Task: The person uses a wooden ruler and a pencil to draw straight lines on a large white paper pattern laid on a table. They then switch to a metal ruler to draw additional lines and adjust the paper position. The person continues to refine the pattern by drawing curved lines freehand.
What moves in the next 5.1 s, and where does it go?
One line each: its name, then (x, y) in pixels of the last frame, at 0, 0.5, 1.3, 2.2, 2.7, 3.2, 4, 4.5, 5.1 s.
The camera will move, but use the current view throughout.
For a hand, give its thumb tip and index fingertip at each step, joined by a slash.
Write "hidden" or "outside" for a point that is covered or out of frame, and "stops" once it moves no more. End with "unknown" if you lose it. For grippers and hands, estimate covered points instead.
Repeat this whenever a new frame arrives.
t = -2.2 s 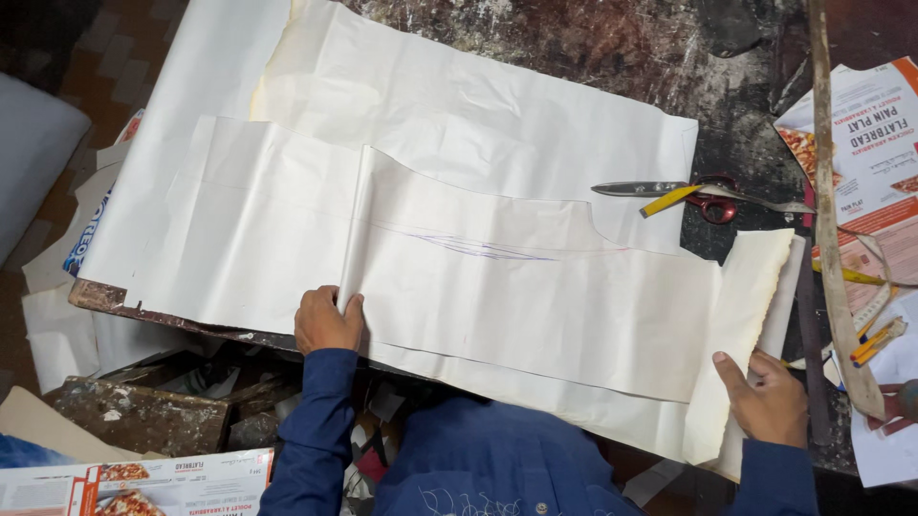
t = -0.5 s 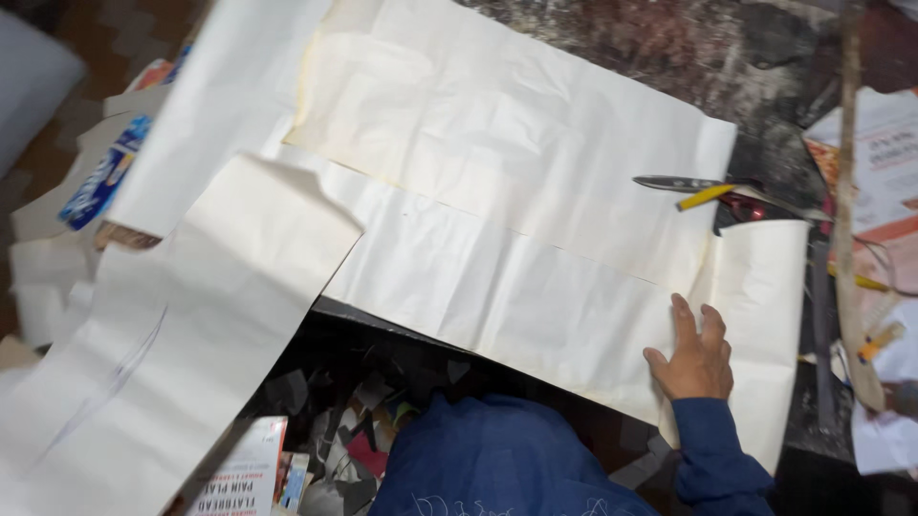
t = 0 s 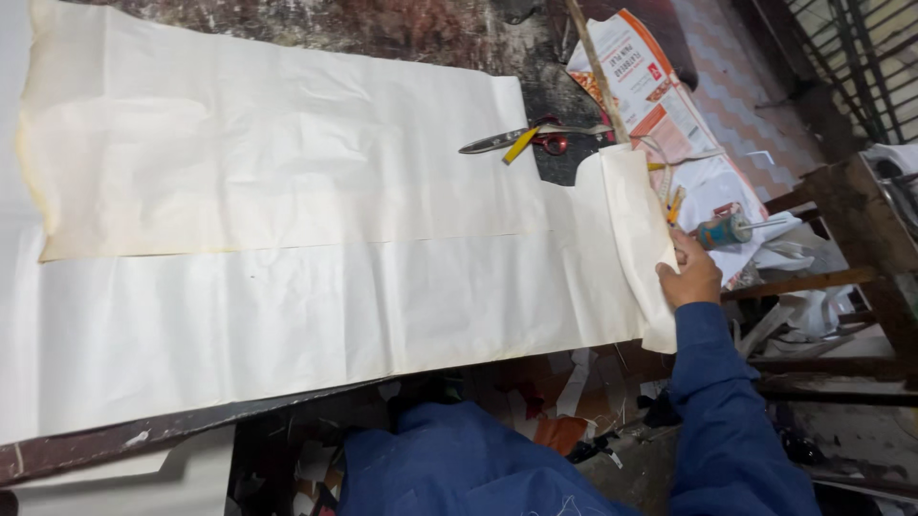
paper pattern piece with blue lines: outside outside (276, 291) (9, 43) (156, 219) (283, 269) (498, 215) (349, 4) (157, 225)
long white paper sheet: (344, 315) (405, 261) stops

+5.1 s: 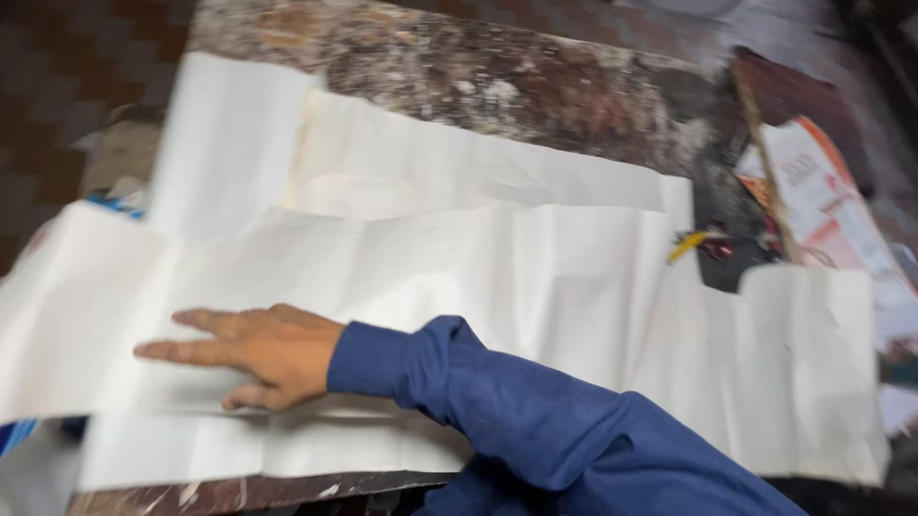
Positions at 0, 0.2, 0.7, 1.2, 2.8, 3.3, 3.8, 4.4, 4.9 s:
paper pattern piece with blue lines: (359, 294) (378, 310) (453, 303) (453, 303) (577, 321) (617, 309) (601, 298) (520, 331) (466, 340)
long white paper sheet: (387, 444) (387, 444) (387, 444) (387, 444) hidden hidden (519, 425) stops
shorter paper sheet with yellowed edge: (480, 179) (480, 179) (480, 179) (480, 179) hidden hidden (607, 189) stops
red-handled scissors: (703, 242) (703, 242) (719, 241) (728, 184) hidden hidden (703, 143) stops
yellow utility knife: (686, 247) (686, 247) (700, 250) (686, 194) hidden hidden (717, 142) stops
left hand: (555, 450)/(576, 458) (540, 466)/(558, 477) (571, 390)/(548, 348) (549, 384)/(519, 353) (691, 375)/(669, 331) (713, 360)/(702, 330) (366, 379)/(296, 385) (220, 401)/(184, 403) (212, 376)/(165, 363)
right hand: (232, 412)/(146, 341) (549, 327)/(542, 299) (725, 264)/(734, 221) (740, 190)/(756, 174) unknown

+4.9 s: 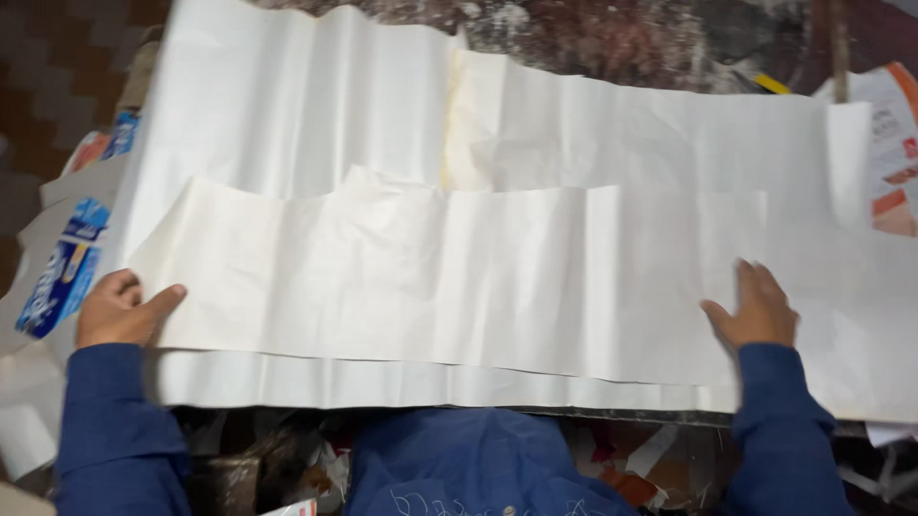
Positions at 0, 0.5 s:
left hand: (190, 281)/(152, 265) (189, 242)/(151, 225)
right hand: (694, 298)/(735, 251) (703, 266)/(703, 168)

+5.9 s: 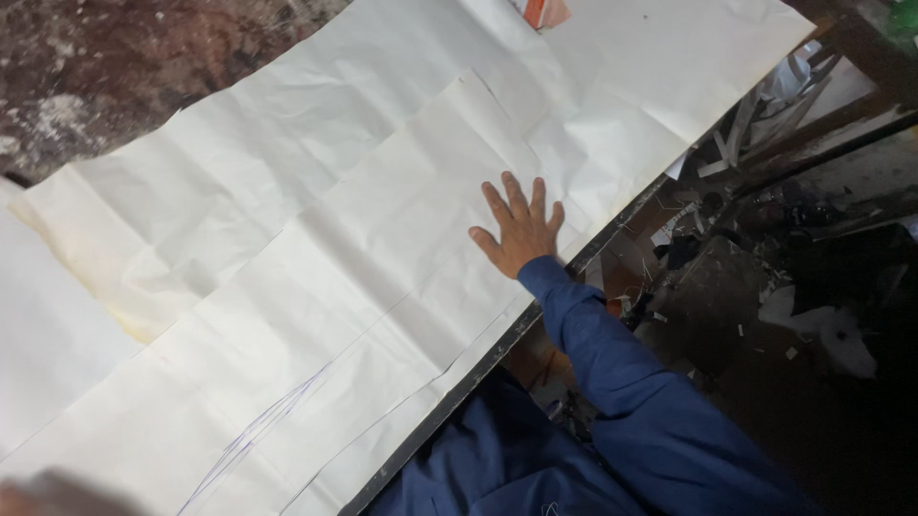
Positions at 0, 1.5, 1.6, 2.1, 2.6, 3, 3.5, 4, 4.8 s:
long white paper sheet: (631, 100) outside (549, 23) (549, 23) (549, 23) (549, 23) (468, 104) (576, 99) (635, 54)
metal ruler: hidden (580, 132) (580, 132) (580, 132) (569, 98) (585, 40) (361, 230) outside hidden
pair of yellow pens: hidden (661, 57) (661, 57) (626, 60) (603, 69) (632, 23) (390, 176) (594, 1) (850, 110)
right hand: (466, 226)/(484, 175) (600, 123)/(601, 91) (616, 99)/(620, 74) (613, 104)/(603, 76) (589, 97)/(590, 89) (606, 61)/(612, 55) (420, 256)/(392, 206) (570, 74)/(586, 27) (846, 72)/(855, 70)

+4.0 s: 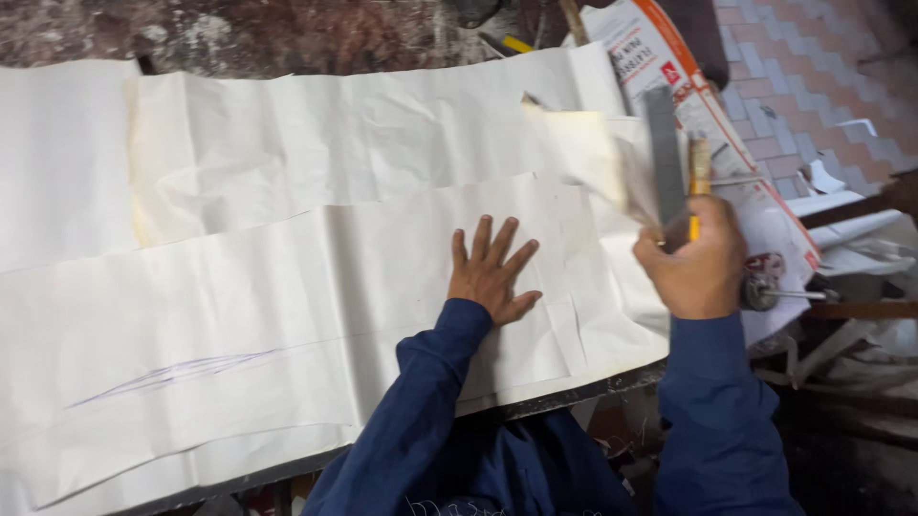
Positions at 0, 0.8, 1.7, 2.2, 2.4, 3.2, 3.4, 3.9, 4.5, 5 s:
long white paper sheet: (617, 272) (697, 308) stops
shorter paper sheet with yellowed edge: (366, 136) (366, 136) (366, 136) (370, 146) (443, 153) stops
metal ruler: (664, 161) hidden (553, 278) (553, 278) (553, 278) (553, 278) (553, 278) (555, 279) (563, 286) (563, 290)
pair of yellow pens: (697, 186) outside (650, 120) (577, 160) (602, 93) (735, 16) (613, 214) (596, 348) (641, 386) (630, 395)
measuring tape: (672, 193) (672, 193) (672, 193) (672, 193) (569, 145) (646, 143) (641, 117) stops
left hand: (539, 296)/(535, 239) (538, 296)/(536, 241) (536, 283)/(518, 228) (528, 284)/(513, 237) (530, 282)/(523, 233) (537, 290)/(524, 239) (533, 293)/(523, 242) (547, 317)/(537, 240) (565, 342)/(558, 276) (571, 355)/(559, 282)
right hand: (637, 238)/(677, 204) outside (609, 136)/(629, 105) (576, 185)/(566, 176) (598, 141)/(587, 118) (678, 54)/(715, 27) (593, 228)/(594, 223) (557, 369)/(572, 355) (624, 401)/(627, 375) (619, 389)/(612, 374)

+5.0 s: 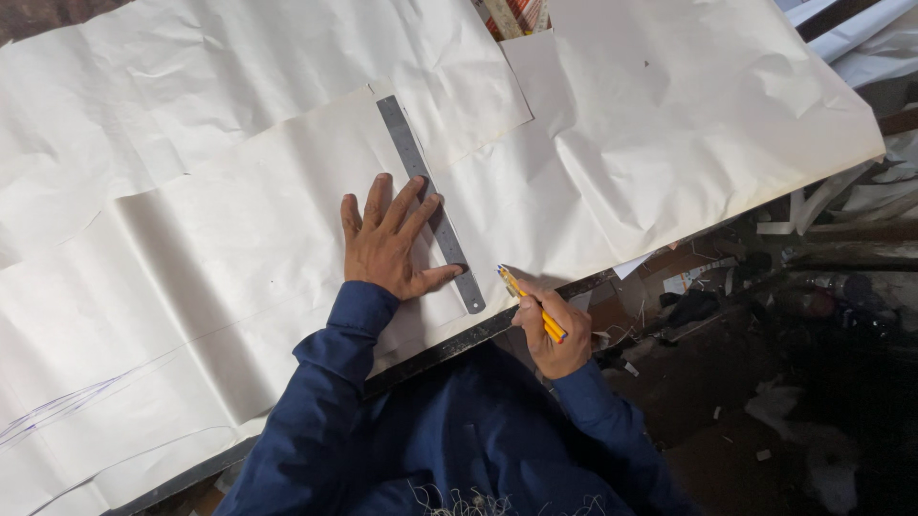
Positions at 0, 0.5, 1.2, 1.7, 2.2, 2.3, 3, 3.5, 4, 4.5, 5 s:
metal ruler: (430, 205) (433, 204) (434, 205) (432, 204) (433, 203) (433, 203) (434, 203) (434, 201) (435, 200) (438, 198) (453, 183)
pair of yellow pens: (532, 304) (528, 317) (512, 318) (516, 338) (473, 244) (467, 232) (435, 156) (429, 97) (483, 238) (521, 228) (526, 310)
right hand: (525, 299)/(520, 283) (524, 310)/(517, 295) (502, 314)/(503, 293) (503, 316)/(502, 304) (461, 248)/(463, 221) (454, 235)/(458, 209) (416, 153)/(420, 124) (404, 82)/(407, 54) (464, 257)/(459, 226) (490, 252)/(497, 223) (506, 314)/(515, 284)

